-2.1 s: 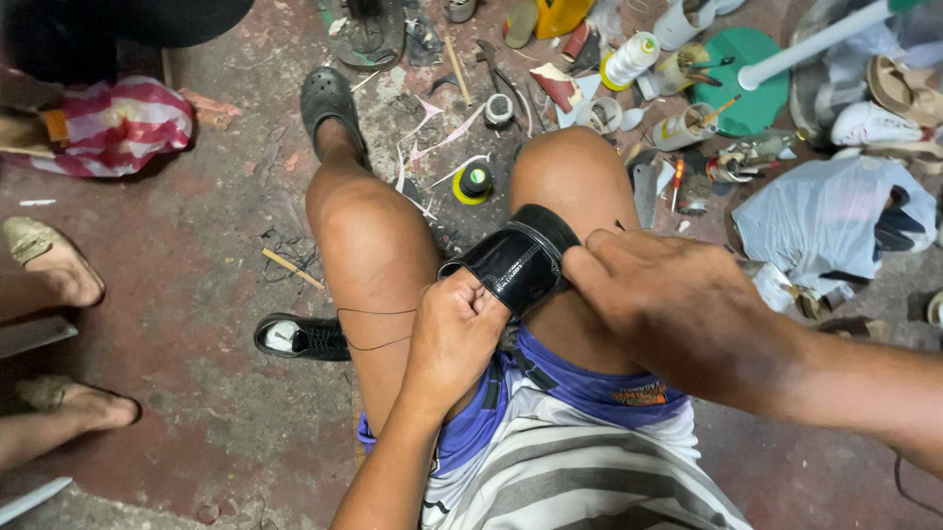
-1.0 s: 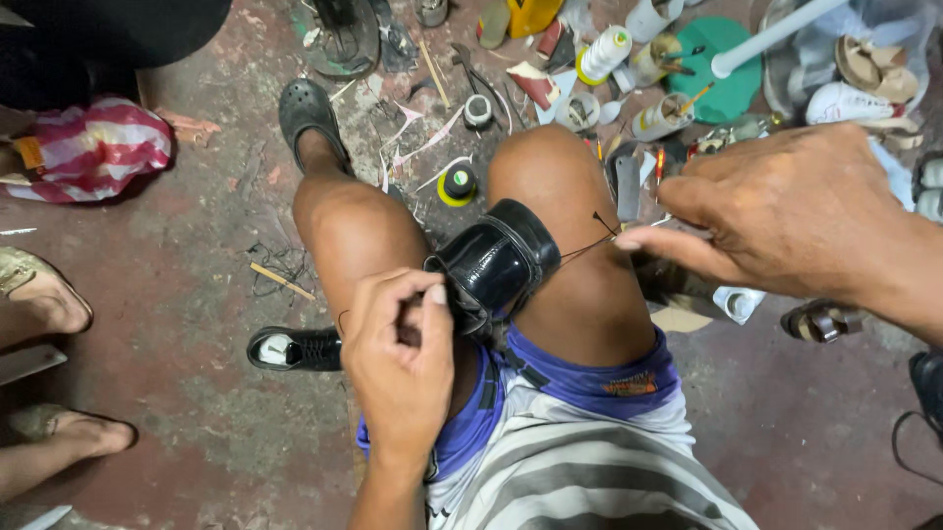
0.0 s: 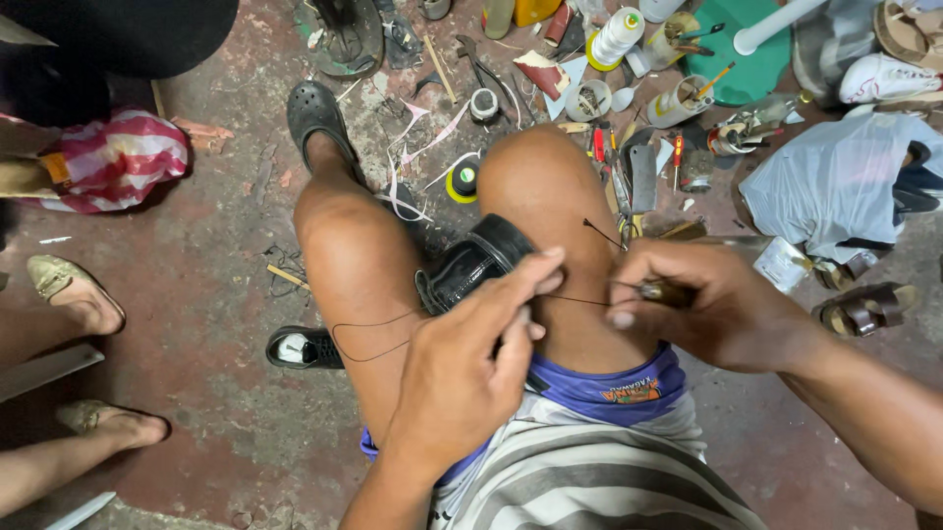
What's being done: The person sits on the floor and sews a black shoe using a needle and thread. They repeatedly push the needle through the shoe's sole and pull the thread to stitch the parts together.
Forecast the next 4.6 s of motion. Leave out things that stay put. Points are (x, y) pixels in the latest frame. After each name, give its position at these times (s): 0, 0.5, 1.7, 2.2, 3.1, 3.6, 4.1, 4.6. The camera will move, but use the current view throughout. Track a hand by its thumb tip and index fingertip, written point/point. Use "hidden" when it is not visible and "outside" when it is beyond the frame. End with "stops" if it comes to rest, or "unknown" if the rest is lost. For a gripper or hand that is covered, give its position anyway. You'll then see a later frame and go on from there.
black leather shoe: (474, 265) (474, 265) (484, 285) (481, 287) (496, 266) (490, 281) (487, 287) (481, 270)
stitching awl with wooden handle: (660, 291) (696, 181) (575, 286) (574, 279) (572, 276) (613, 316) (636, 295) (518, 313)
black thread: (575, 299) (581, 236) (424, 348) (390, 354) (374, 351) (367, 361) (563, 294) (376, 356)
left hand: (528, 319)/(537, 247) (565, 328)/(505, 210) (433, 345)/(401, 387) (292, 385)/(282, 429) (496, 287)/(506, 291) (492, 295)/(501, 285) (487, 317)/(495, 283) (491, 310)/(506, 310)
right hand: (608, 322)/(622, 310) (665, 175)/(679, 161) (517, 321)/(525, 250) (518, 312)/(526, 251) (522, 307)/(525, 244) (585, 355)/(573, 222) (581, 305)/(600, 307) (477, 309)/(516, 306)

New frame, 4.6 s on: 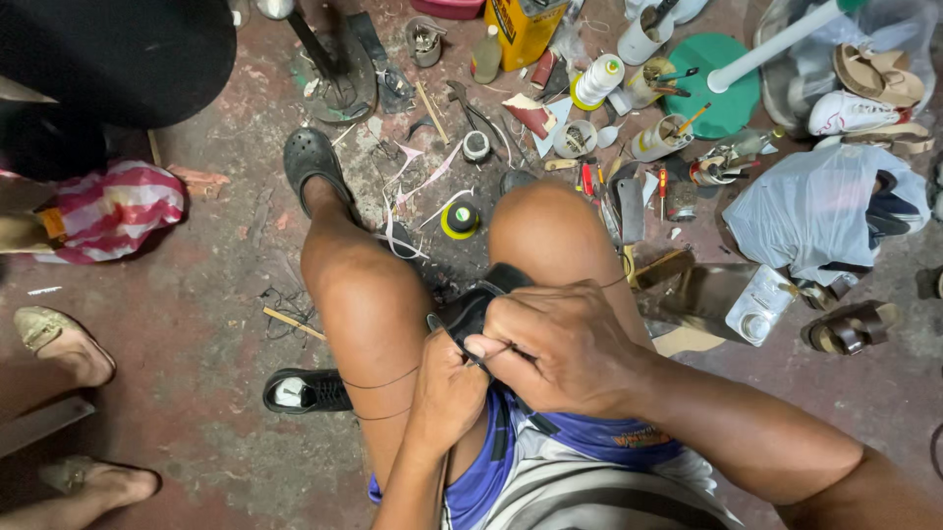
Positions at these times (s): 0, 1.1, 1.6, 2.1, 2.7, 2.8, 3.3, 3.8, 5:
black leather shoe: (477, 305) (513, 299) (503, 293) (503, 297) (509, 313) (508, 307) (501, 317) (495, 322) (499, 326)
stitching awl with wooden handle: (516, 350) (590, 314) hidden hidden (560, 325) (562, 320) hidden hidden hidden
black thread: (376, 397) (361, 394) (357, 387) (349, 390) (356, 394) (354, 392) (364, 394) (346, 402) (343, 417)
left hand: (489, 345)/(504, 343) (514, 319)/(506, 327) (508, 319)/(498, 329) (520, 324)/(505, 331) (514, 338)/(506, 343) (513, 338)/(506, 340) (511, 343)/(492, 369) (462, 365)/(460, 375) (459, 352)/(476, 368)
right hand: (475, 347)/(514, 343) (632, 340)/(598, 306) (610, 351)/(556, 302) (625, 348)/(592, 300) (602, 355)/(571, 329) (605, 349)/(578, 329) (576, 345)/(566, 340) (567, 337)/(573, 316) (553, 351)/(562, 330)

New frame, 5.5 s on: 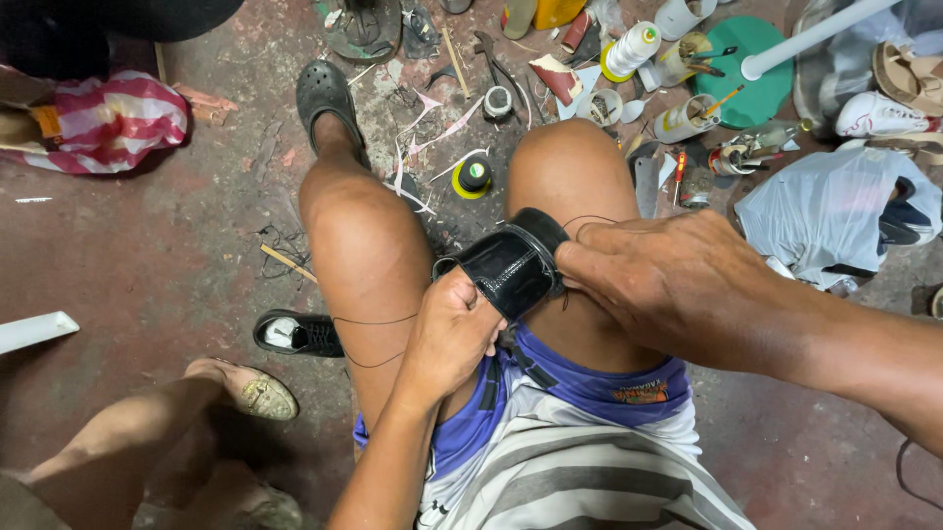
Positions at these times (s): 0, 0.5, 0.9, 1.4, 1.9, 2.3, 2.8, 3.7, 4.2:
black leather shoe: (511, 268) (522, 263) (517, 263) (555, 240) stops
stitching awl with wooden handle: hidden hidden (636, 231) (670, 253) (585, 208) (769, 178) (609, 306) (818, 215) (678, 277)
black thread: (365, 339) (368, 336) (599, 240) (600, 262) (581, 225) (616, 247) (538, 261) (618, 238) (607, 286)
left hand: (509, 287)/(513, 297) (503, 296)/(505, 304) (500, 284)/(511, 282) (597, 302)/(581, 268) (520, 266)/(514, 245) (501, 276)/(492, 231) (507, 275)/(524, 224) (493, 258)/(502, 211) (576, 296)/(605, 218)
right hand: (584, 286)/(594, 278) (622, 273)/(621, 259) (611, 259)/(704, 212) (629, 283)/(703, 249) (592, 257)/(575, 211) (759, 184)/(766, 175) (587, 333)/(583, 306) (762, 202)/(779, 164) (646, 297)/(645, 289)

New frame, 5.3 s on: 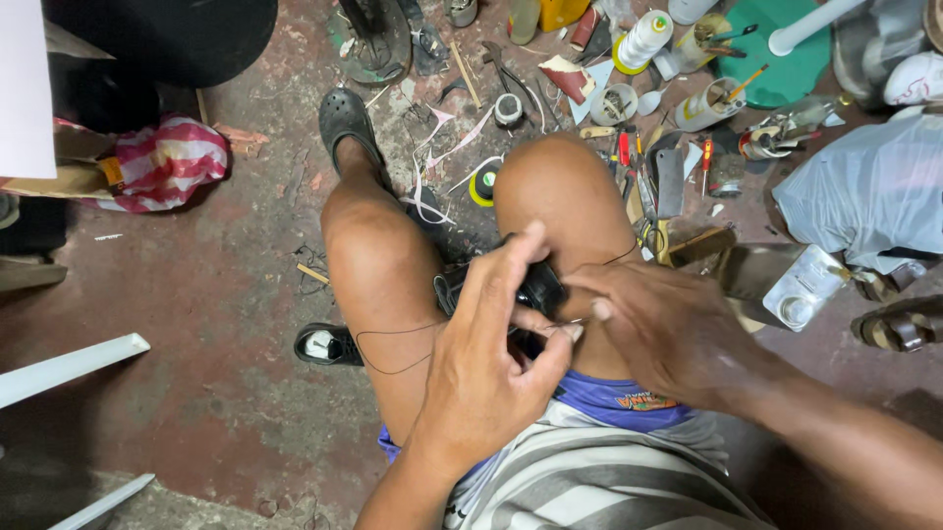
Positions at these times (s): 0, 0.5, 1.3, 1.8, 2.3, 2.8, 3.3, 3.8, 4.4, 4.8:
black leather shoe: (501, 286) (478, 308) (484, 297) (489, 294) (488, 297) (486, 291) (484, 278) (499, 266) (474, 262) (468, 269)
stitching awl with wooden handle: (589, 317) (579, 312) (587, 283) (607, 309) (615, 296) (531, 322) (563, 263) (662, 246) hidden hidden
black thread: (567, 324) (389, 349) (361, 340) (369, 351) (568, 295) (591, 254) (388, 349) (363, 351) (365, 343) (362, 339)
left hand: (565, 331)/(535, 226) (457, 361)/(433, 382) (452, 347)/(451, 316) (489, 306)/(500, 300) (487, 327)/(499, 289) (514, 323)/(524, 325) (496, 309)/(506, 271) (513, 280)/(512, 267) (511, 282)/(507, 280) (523, 284)/(501, 299)
right hand: (601, 309)/(578, 275) (519, 340)/(515, 272) (536, 324)/(531, 262) (591, 353)/(566, 238) (579, 317)/(587, 312) (500, 332)/(522, 322) (525, 271)/(538, 288) (686, 255)/(662, 244) (617, 333)/(567, 283) (617, 336)/(579, 280)

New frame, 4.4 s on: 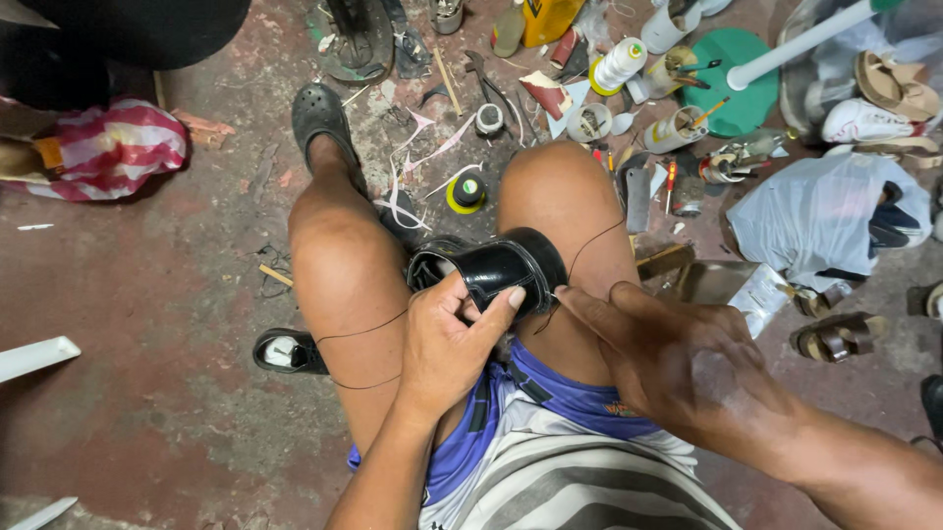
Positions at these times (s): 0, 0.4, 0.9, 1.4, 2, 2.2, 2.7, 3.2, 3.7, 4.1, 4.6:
black leather shoe: (494, 274) (489, 281) (493, 289) (496, 287) (483, 298) (492, 298) (505, 299) (512, 299) (495, 300) (502, 303) (515, 302)
stitching awl with wooden handle: hidden hidden hidden hidden hidden (588, 301) (604, 298) (578, 310) (604, 294) (627, 281) (656, 264)
black thread: (358, 353) (355, 349) (357, 356) (364, 352) (392, 346) (377, 382) (358, 382) (370, 368) (367, 369) (372, 366) (600, 267)
left hand: (517, 295)/(511, 293) (532, 298)/(506, 312) (524, 307)/(519, 300) (525, 309)/(488, 342) (361, 367)/(382, 364) (254, 404)/(233, 390) (497, 343)/(482, 333) (491, 305)/(494, 309) (505, 318)/(521, 307) (492, 330)/(500, 323) (485, 314)/(499, 307)
right hand: (624, 350)/(582, 298) (623, 352)/(586, 296) (620, 347)/(572, 301) (600, 335)/(566, 306) (581, 316)/(593, 299) (595, 314)/(614, 301) (599, 314)/(613, 293) (583, 327)/(601, 310) (589, 338)/(564, 304) (617, 313)/(602, 305) (625, 284)/(712, 258)

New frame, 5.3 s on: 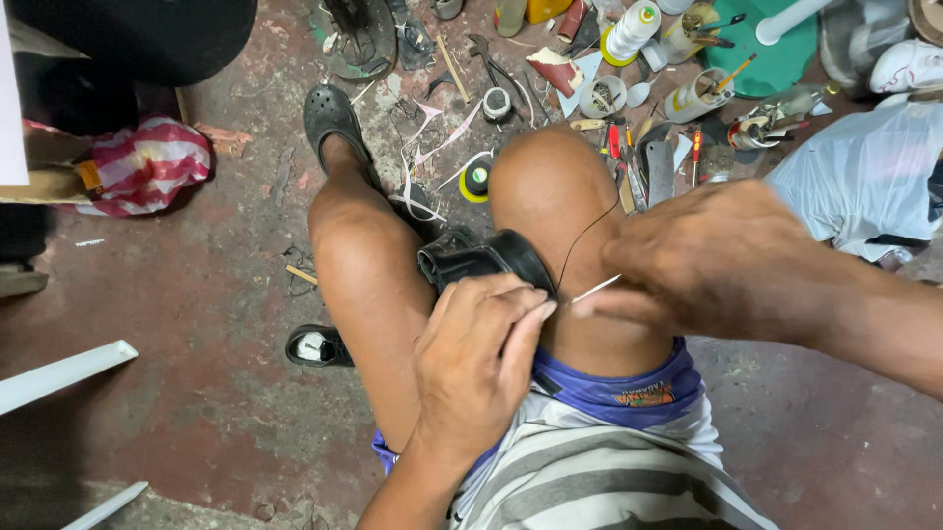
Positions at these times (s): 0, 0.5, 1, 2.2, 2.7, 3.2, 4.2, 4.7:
stitching awl with wooden handle: (604, 284) (572, 279) (598, 241) (639, 295) (678, 312) (618, 315) (610, 298) (606, 289)
black thread: (567, 272) (546, 287) (555, 262) (561, 291) (571, 298) (552, 333) (563, 247) (552, 268)
left hand: (546, 309)/(533, 299) (431, 292)/(424, 249) (425, 306)/(422, 245) (440, 291)/(447, 253) (484, 312)/(499, 265) (477, 300)/(481, 250) (544, 346)/(475, 233) (408, 321)/(415, 304)
right hand: (594, 322)/(642, 274) (593, 288)/(597, 270) (611, 254)/(595, 226) (607, 314)/(603, 288) (637, 336)/(637, 332) (588, 335)/(589, 326) (718, 133)/(711, 108) (572, 323)/(545, 259)

